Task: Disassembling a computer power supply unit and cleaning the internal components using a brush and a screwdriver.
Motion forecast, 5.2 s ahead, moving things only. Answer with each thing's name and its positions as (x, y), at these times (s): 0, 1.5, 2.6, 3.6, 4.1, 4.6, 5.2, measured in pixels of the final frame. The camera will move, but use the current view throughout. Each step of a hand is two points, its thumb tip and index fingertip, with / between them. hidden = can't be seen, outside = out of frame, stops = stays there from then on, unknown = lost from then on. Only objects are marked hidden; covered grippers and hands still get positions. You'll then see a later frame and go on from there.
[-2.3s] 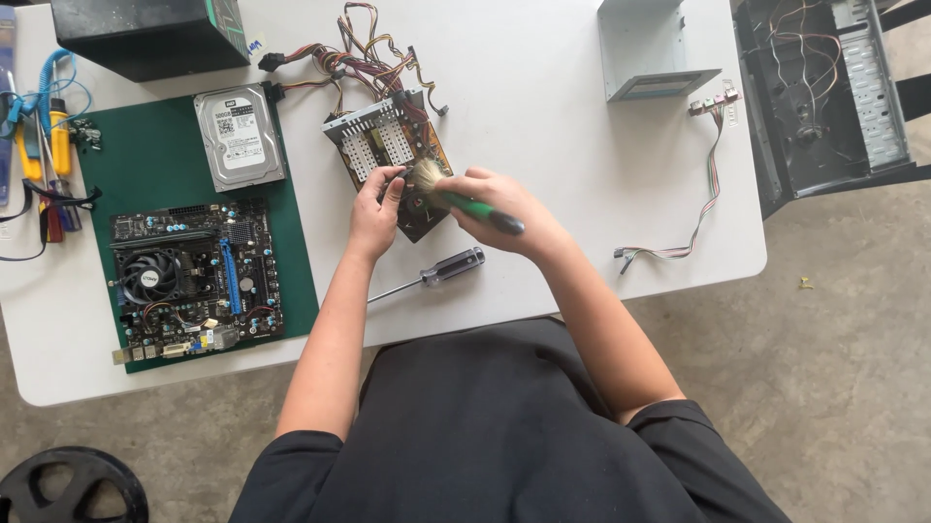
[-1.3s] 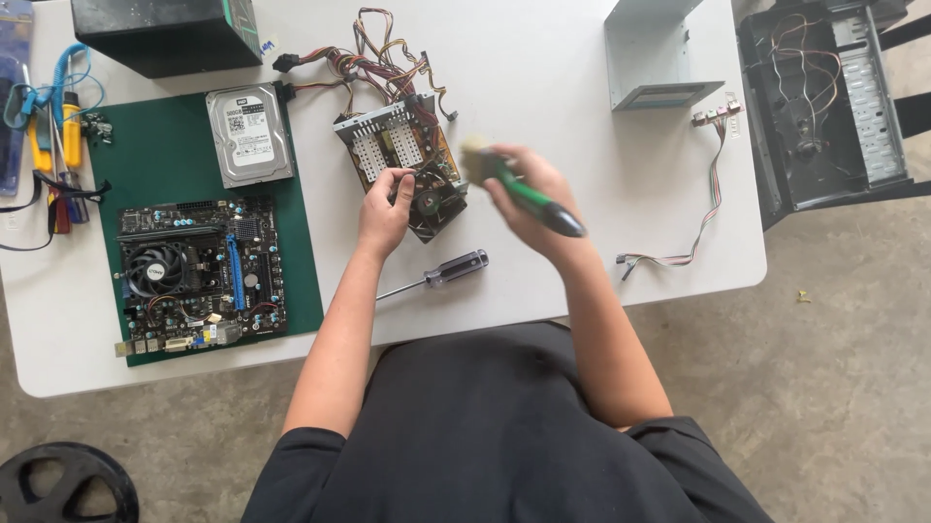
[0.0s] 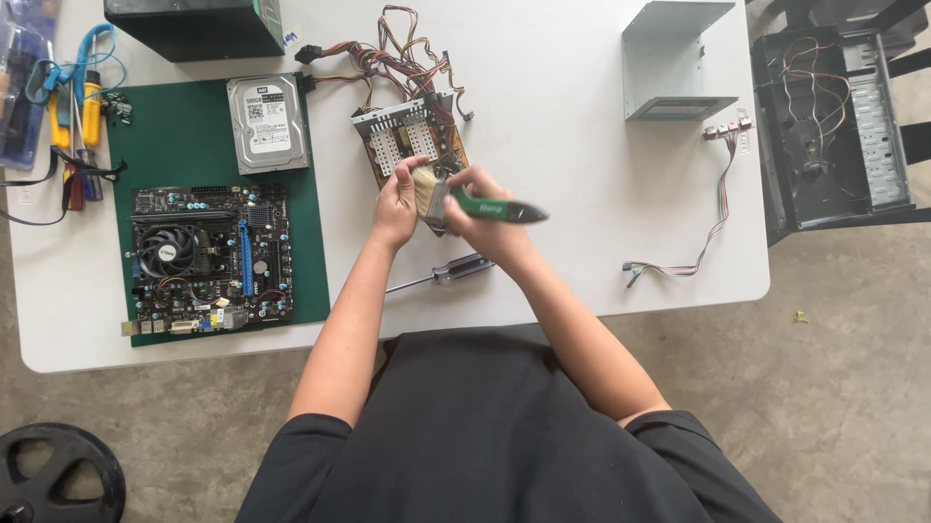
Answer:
green-handled paintbrush: (471, 206) (542, 185) (516, 202) (515, 214) (515, 215) (536, 213) (567, 237)
small black cooling fan: (436, 200) (505, 172) (480, 155) (476, 160) (477, 162) (474, 165) (443, 182)
left hand: (398, 160)/(430, 156) (471, 162)/(462, 141) (445, 156)/(454, 161) (446, 162)/(452, 165) (445, 163)/(451, 165) (443, 164)/(448, 166) (410, 183)/(416, 184)
right hand: (447, 203)/(445, 188) (525, 190)/(534, 182) (495, 197)/(508, 177) (493, 198)/(487, 185) (498, 198)/(496, 183) (523, 201)/(520, 183) (556, 223)/(552, 209)

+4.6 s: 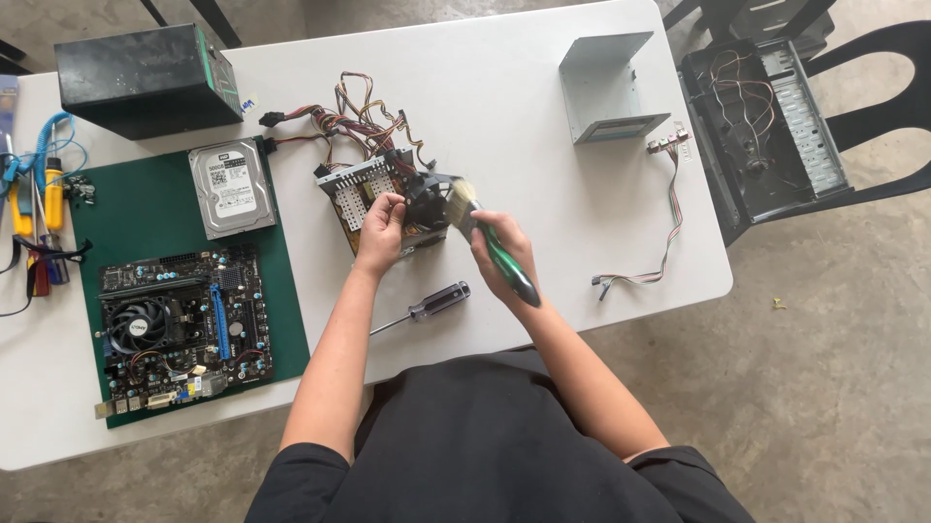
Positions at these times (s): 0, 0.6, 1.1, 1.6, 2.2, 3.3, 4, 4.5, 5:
green-handled paintbrush: (490, 240) (526, 258) (508, 278) (493, 282) (497, 281) (500, 280) (495, 279) (505, 278) (501, 264)
small black cooling fan: (431, 200) (401, 221) (408, 280) (399, 274) (395, 274) (359, 246) (354, 253) (337, 251) (337, 251)
left hand: (400, 203)/(406, 204) (370, 225)/(376, 225) (379, 289)/(379, 289) (375, 293)/(378, 291) (384, 299)/(352, 278) (328, 241)/(330, 248) (312, 256)/(337, 268) (384, 272)/(368, 243) (413, 259)/(417, 234)
right hand: (477, 230)/(471, 213) (513, 246)/(507, 233) (489, 271)/(485, 256) (473, 277)/(467, 261) (474, 278)/(469, 262) (478, 277)/(472, 260) (478, 278)/(473, 261) (493, 280)/(486, 259) (485, 258)/(486, 254)

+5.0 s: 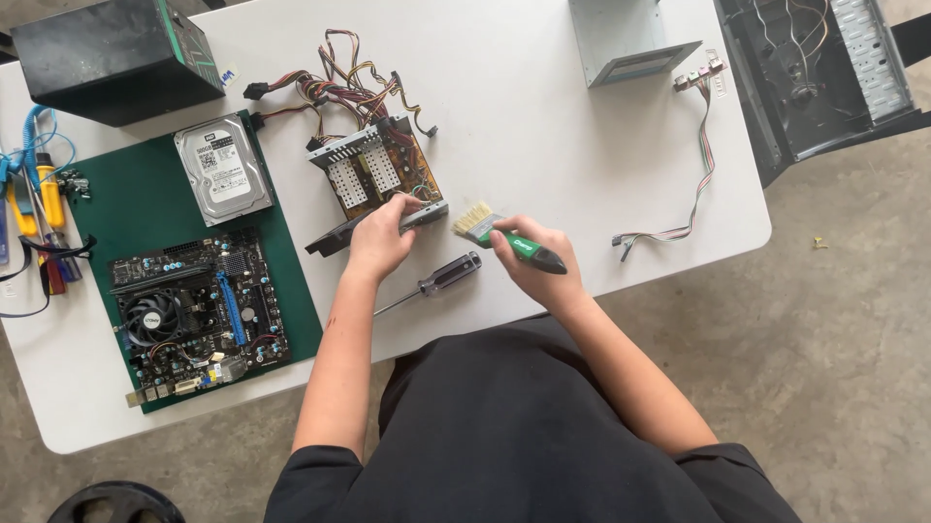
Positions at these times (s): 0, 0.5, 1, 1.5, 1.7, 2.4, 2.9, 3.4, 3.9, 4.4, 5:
green-handled paintbrush: (508, 240) (473, 231) (455, 230) (491, 211) (504, 208) (498, 221) (464, 215) (459, 214) (495, 225) (462, 259) (498, 224)
left hand: (417, 235)/(418, 208) (417, 237)/(423, 202) (406, 230)/(421, 206) (416, 236)/(421, 210) (415, 233)/(420, 210) (417, 237)/(420, 210) (415, 236)/(422, 204) (413, 234)/(421, 208) (416, 233)/(422, 205) (417, 206)/(424, 178) (423, 208)/(431, 181)
right hand: (490, 234)/(491, 229) (463, 226)/(471, 225) (442, 230)/(450, 223) (490, 195)/(485, 207) (509, 188)/(494, 202) (488, 207)/(489, 217) (453, 225)/(463, 208) (452, 219)/(473, 210) (481, 228)/(481, 211) (455, 271)/(443, 255) (486, 229)/(480, 216)

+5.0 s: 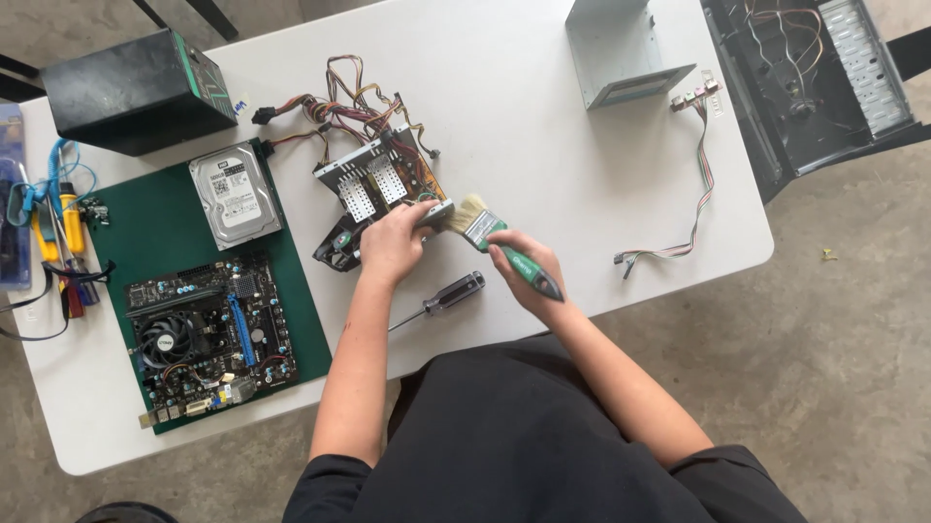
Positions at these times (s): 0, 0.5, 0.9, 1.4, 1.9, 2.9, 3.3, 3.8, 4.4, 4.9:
green-handled paintbrush: (502, 245) (544, 237) (516, 278) (502, 309) (488, 304) (459, 306) (481, 307) (531, 270) (521, 235) (507, 244)
small black cooling fan: (342, 244) (342, 244) (342, 244) (342, 244) (342, 244) (342, 244) (342, 244) (253, 326) (204, 344) (296, 304)
open power supply unit with wires: (381, 186) (399, 217) (409, 231) (408, 228) (404, 228) (398, 221) (393, 218) (395, 231) stops
left hand: (428, 230)/(436, 204) (444, 264)/(451, 238) (448, 275)/(451, 249) (447, 273)/(451, 247) (444, 271)/(456, 248) (439, 264)/(449, 241) (431, 270)/(440, 243) (344, 292)/(340, 276) (339, 275)/(349, 277) (378, 237)/(387, 225)
right hand: (490, 251)/(484, 238) (535, 232)/(544, 228) (500, 283)/(500, 278) (527, 331)/(491, 317) (496, 330)/(490, 297) (468, 333)/(464, 301) (485, 337)/(482, 297) (547, 320)/(544, 297) (512, 287)/(511, 266) (454, 296)/(447, 275)

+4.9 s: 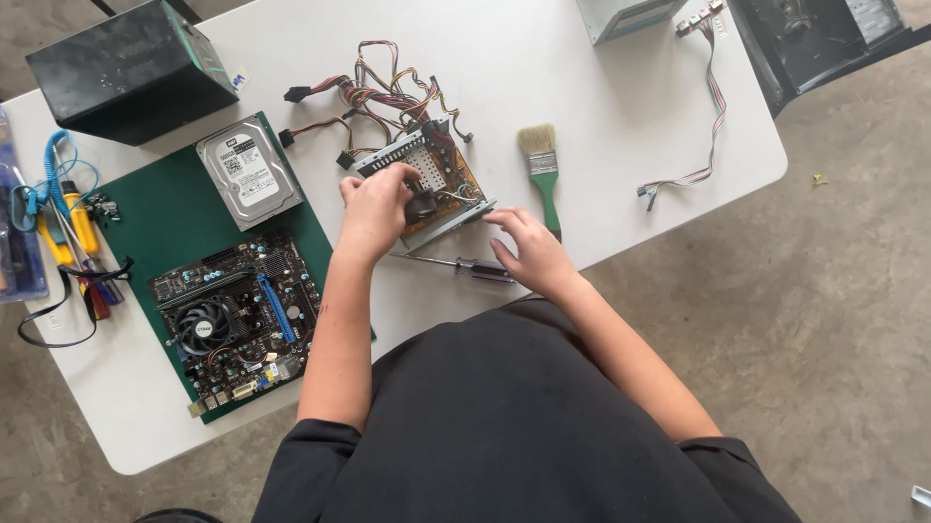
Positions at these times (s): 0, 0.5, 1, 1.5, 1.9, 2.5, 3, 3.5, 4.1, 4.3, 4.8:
small black cooling fan: (417, 206) (425, 223) (442, 224) hidden hidden hidden hidden hidden hidden hidden hidden
open power supply unit with wires: (423, 186) (423, 186) (435, 184) (428, 196) (420, 217) stops
clear-handled screwdriver: (454, 264) (459, 263) (457, 267) (559, 285) (604, 224) (512, 237) (495, 249) (486, 236) (475, 238) (482, 245) (473, 240)
left hand: (408, 192)/(417, 178) (408, 217)/(425, 208) (456, 219)/(459, 199) (434, 255)/(441, 224) (437, 278)/(430, 248) (477, 255)/(488, 223) (477, 255)/(486, 229) (481, 242)/(480, 192) (481, 243)/(469, 221) (485, 244)/(474, 229) (498, 253)/(477, 223)
right hand: (493, 241)/(485, 220) (490, 282)/(486, 256) (497, 284)/(492, 258) (595, 293)/(584, 265) (622, 224)/(650, 208) (509, 239)/(532, 219) (489, 255)/(491, 225) (477, 249)/(477, 212) (476, 258)/(466, 220) (474, 258)/(470, 228) (460, 270)/(477, 219)

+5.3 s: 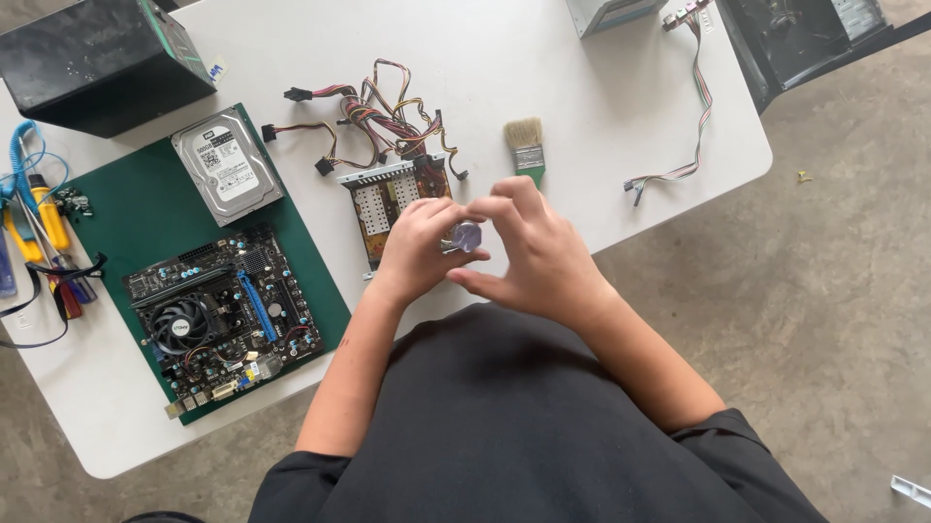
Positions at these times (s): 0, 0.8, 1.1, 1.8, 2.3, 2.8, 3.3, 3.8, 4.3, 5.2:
clear-handled screwdriver: (463, 237) (459, 232) (467, 236) (460, 240) (469, 236) (458, 252) (449, 249) (446, 228) (462, 227) (480, 207)
front-panel port board with cable: (706, 100) (706, 100) (706, 100) (706, 100) (706, 100) (706, 100) (718, 105) outside outside outside
left hand: (481, 251)/(475, 218) (485, 250)/(468, 219) (475, 245)/(464, 223) (490, 241)/(475, 208) (479, 235)/(469, 219) (484, 255)/(480, 218) (475, 247)/(469, 214) (466, 209)/(441, 193) (476, 208)/(454, 195) (513, 202)/(476, 162)
right hand: (459, 276)/(470, 211) (450, 248)/(447, 206) (476, 262)/(450, 197) (445, 256)/(458, 218) (455, 250)/(454, 208) (608, 157)/(617, 128) (689, 164)/(689, 172) outside outside (585, 160)/(578, 102)

